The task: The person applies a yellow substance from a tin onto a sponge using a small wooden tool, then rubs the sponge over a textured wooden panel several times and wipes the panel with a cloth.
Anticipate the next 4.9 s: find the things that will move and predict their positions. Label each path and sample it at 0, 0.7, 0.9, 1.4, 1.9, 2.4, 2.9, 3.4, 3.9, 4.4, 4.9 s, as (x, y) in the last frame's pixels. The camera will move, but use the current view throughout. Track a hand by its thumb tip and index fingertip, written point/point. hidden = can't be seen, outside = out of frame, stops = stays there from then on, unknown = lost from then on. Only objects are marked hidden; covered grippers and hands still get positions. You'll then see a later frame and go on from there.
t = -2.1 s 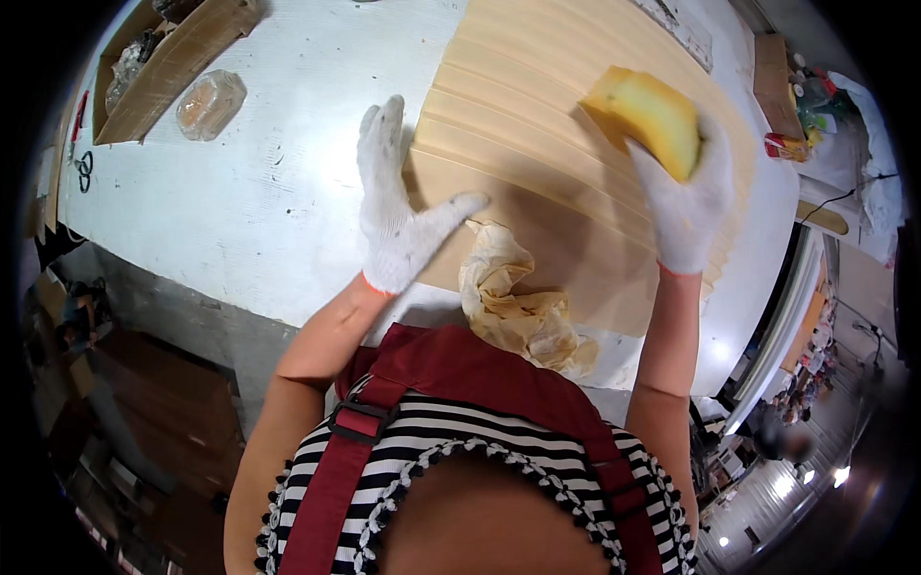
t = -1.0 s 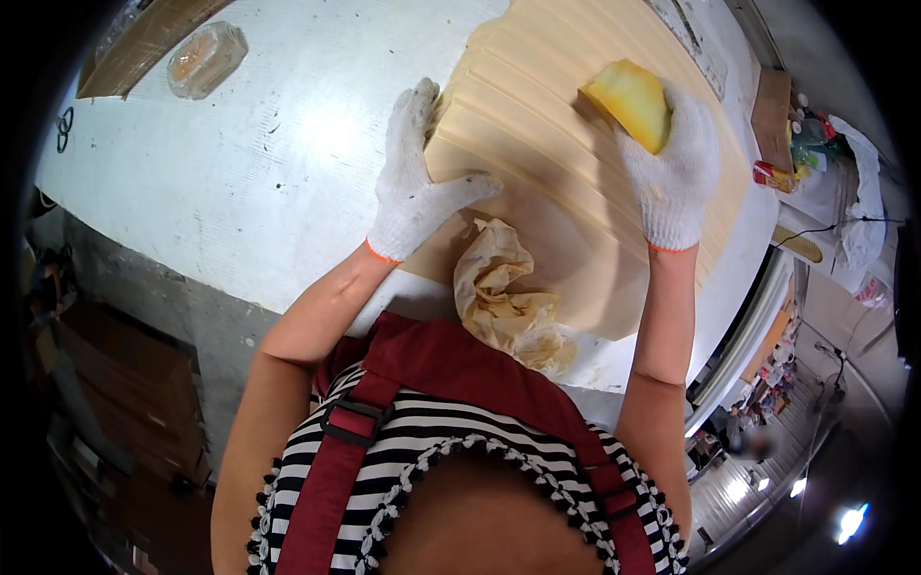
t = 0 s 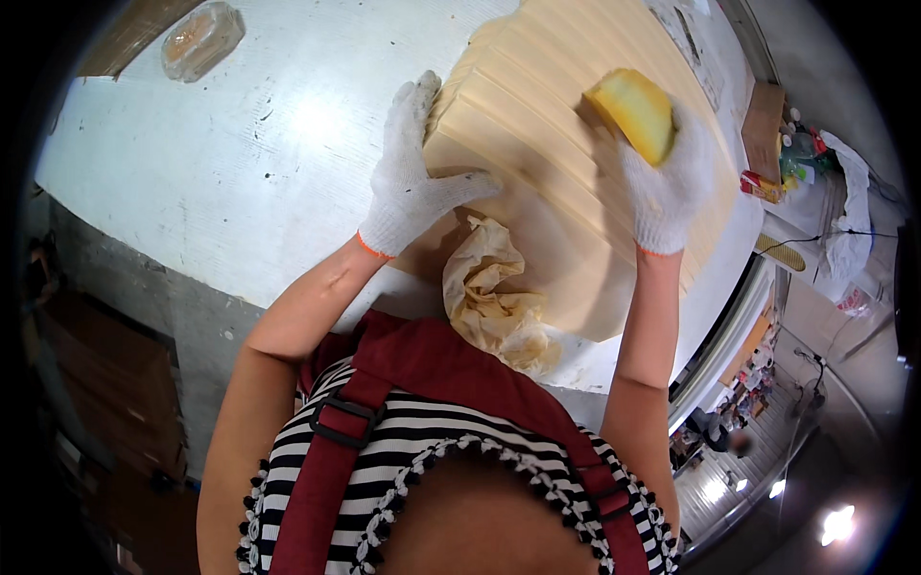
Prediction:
yellow sponge: (632, 112) (638, 88) (614, 91) (617, 101) (638, 121) (645, 123) (643, 116) (634, 119) (633, 117) (681, 157) (747, 266)
ridged wooden panel: (576, 165) (574, 159) (577, 161) (582, 164) (574, 161) (567, 162) (566, 161) (564, 161) (560, 160) (585, 159) (597, 168)
right hand: (628, 128)/(661, 99) (630, 103)/(668, 76) (618, 111)/(649, 75) (624, 127)/(648, 90) (643, 152)/(664, 110) (681, 141)/(663, 92) (670, 123)/(647, 85) (665, 125)/(641, 87) (665, 127)/(643, 86) (698, 178)/(709, 133) (742, 272)/(761, 272)

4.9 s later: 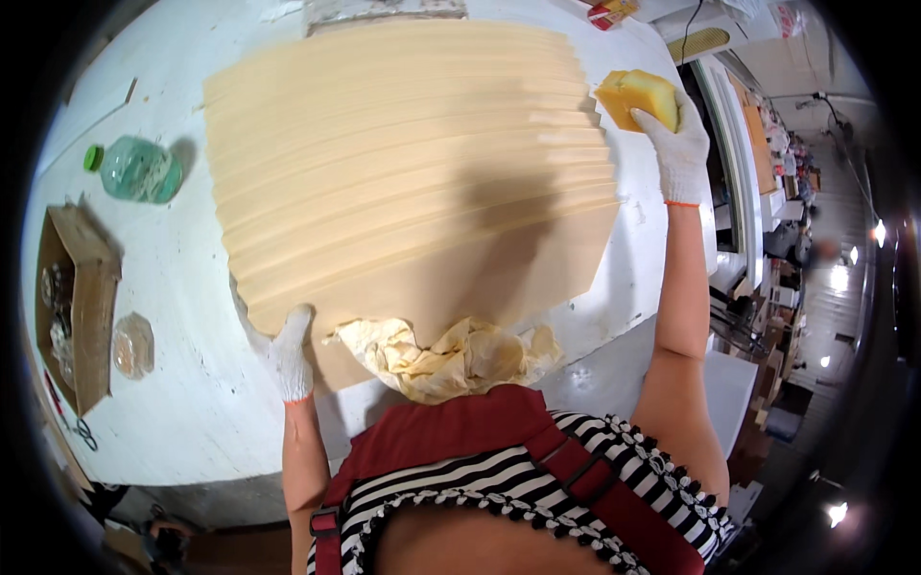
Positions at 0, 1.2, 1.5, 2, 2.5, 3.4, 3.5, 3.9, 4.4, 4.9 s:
yellow sponge: (639, 99) (602, 81) (597, 78) (597, 77) (608, 76) (614, 85) (610, 82) (609, 80) (606, 76) (601, 70)
left hand: (302, 310)/(258, 279) (288, 323)/(254, 295) stops
right hand: (638, 110)/(661, 89) (598, 89)/(611, 64) (596, 90)/(610, 62) (598, 87)/(611, 61) (605, 86)/(617, 61) (635, 99)/(627, 60) (630, 94)/(619, 57) (625, 92)/(611, 56) (622, 87)/(611, 51) (620, 82)/(612, 46)

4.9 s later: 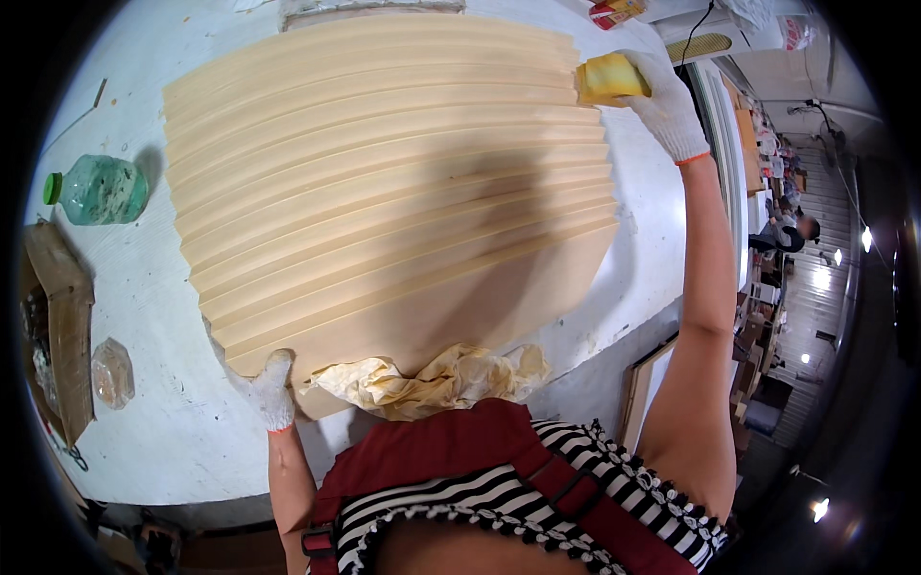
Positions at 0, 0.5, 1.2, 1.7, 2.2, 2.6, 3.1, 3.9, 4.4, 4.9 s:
yellow sponge: (610, 79) (606, 75) (604, 78) (632, 79) (665, 107) (515, 246) (244, 399) (162, 351) stops
crumpled cream cloth: (429, 381) (429, 381) (429, 381) (429, 381) (429, 381) (429, 381) (408, 376) (396, 200) (585, 161) (506, 132)
left hand: (274, 352)/(225, 321) (274, 351)/(225, 319) (274, 351)/(227, 317) (275, 345)/(222, 309) (305, 336)/(226, 296) (319, 399)/(218, 353) (274, 426)/(226, 384) (155, 362)/(134, 364) (181, 203)/(132, 178) (207, 159)/(185, 143)
right hand: (629, 93)/(625, 53) (627, 87)/(622, 51) (623, 88)/(620, 54) (632, 89)/(641, 56) (666, 121)/(680, 97) (561, 284)/(530, 251) (411, 424)/(401, 376) (378, 141)/(373, 133) (619, 101)/(621, 99) (448, 98)/(442, 85)

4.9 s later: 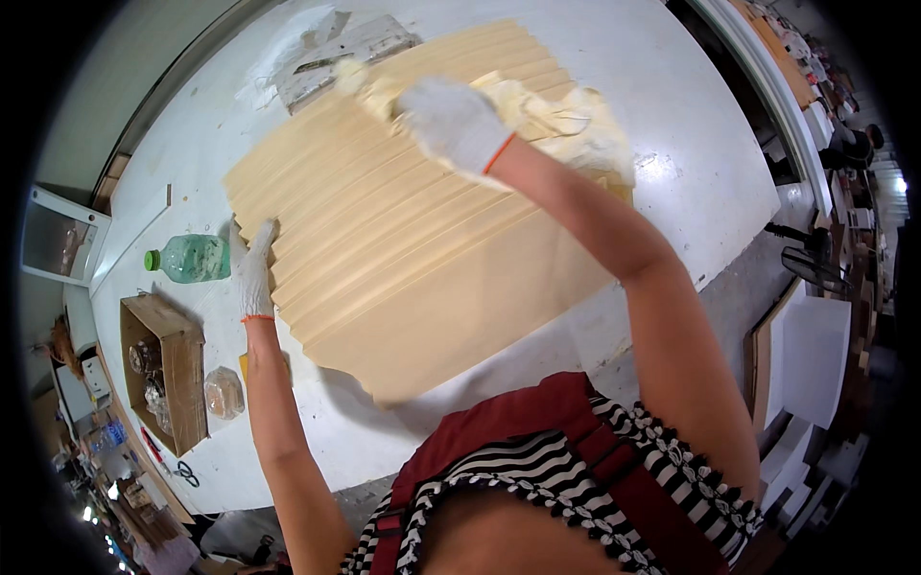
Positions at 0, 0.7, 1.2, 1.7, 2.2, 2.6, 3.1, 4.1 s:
crumpled cream cloth: (504, 122) (427, 157) (598, 94) (643, 111) (555, 118) (300, 287) (666, 122) (652, 237)
ridged wooden panel: (432, 208) (444, 209) (442, 209) (443, 213) (430, 219) (447, 202) (442, 210) (451, 187)
left hand: (271, 215)/(253, 208) (270, 215)/(246, 210) (268, 218)/(247, 214) (270, 209)/(250, 206) (376, 346)/(321, 306) (375, 331)/(336, 305) (364, 342)/(336, 319) (275, 415)/(259, 433)
right hand: (431, 114)/(423, 106) (374, 202)/(368, 197) (554, 115)/(552, 89) (624, 96)/(622, 86) (555, 120)/(581, 88) (275, 297)/(265, 267) (668, 92)/(666, 91) (576, 107)/(559, 78)

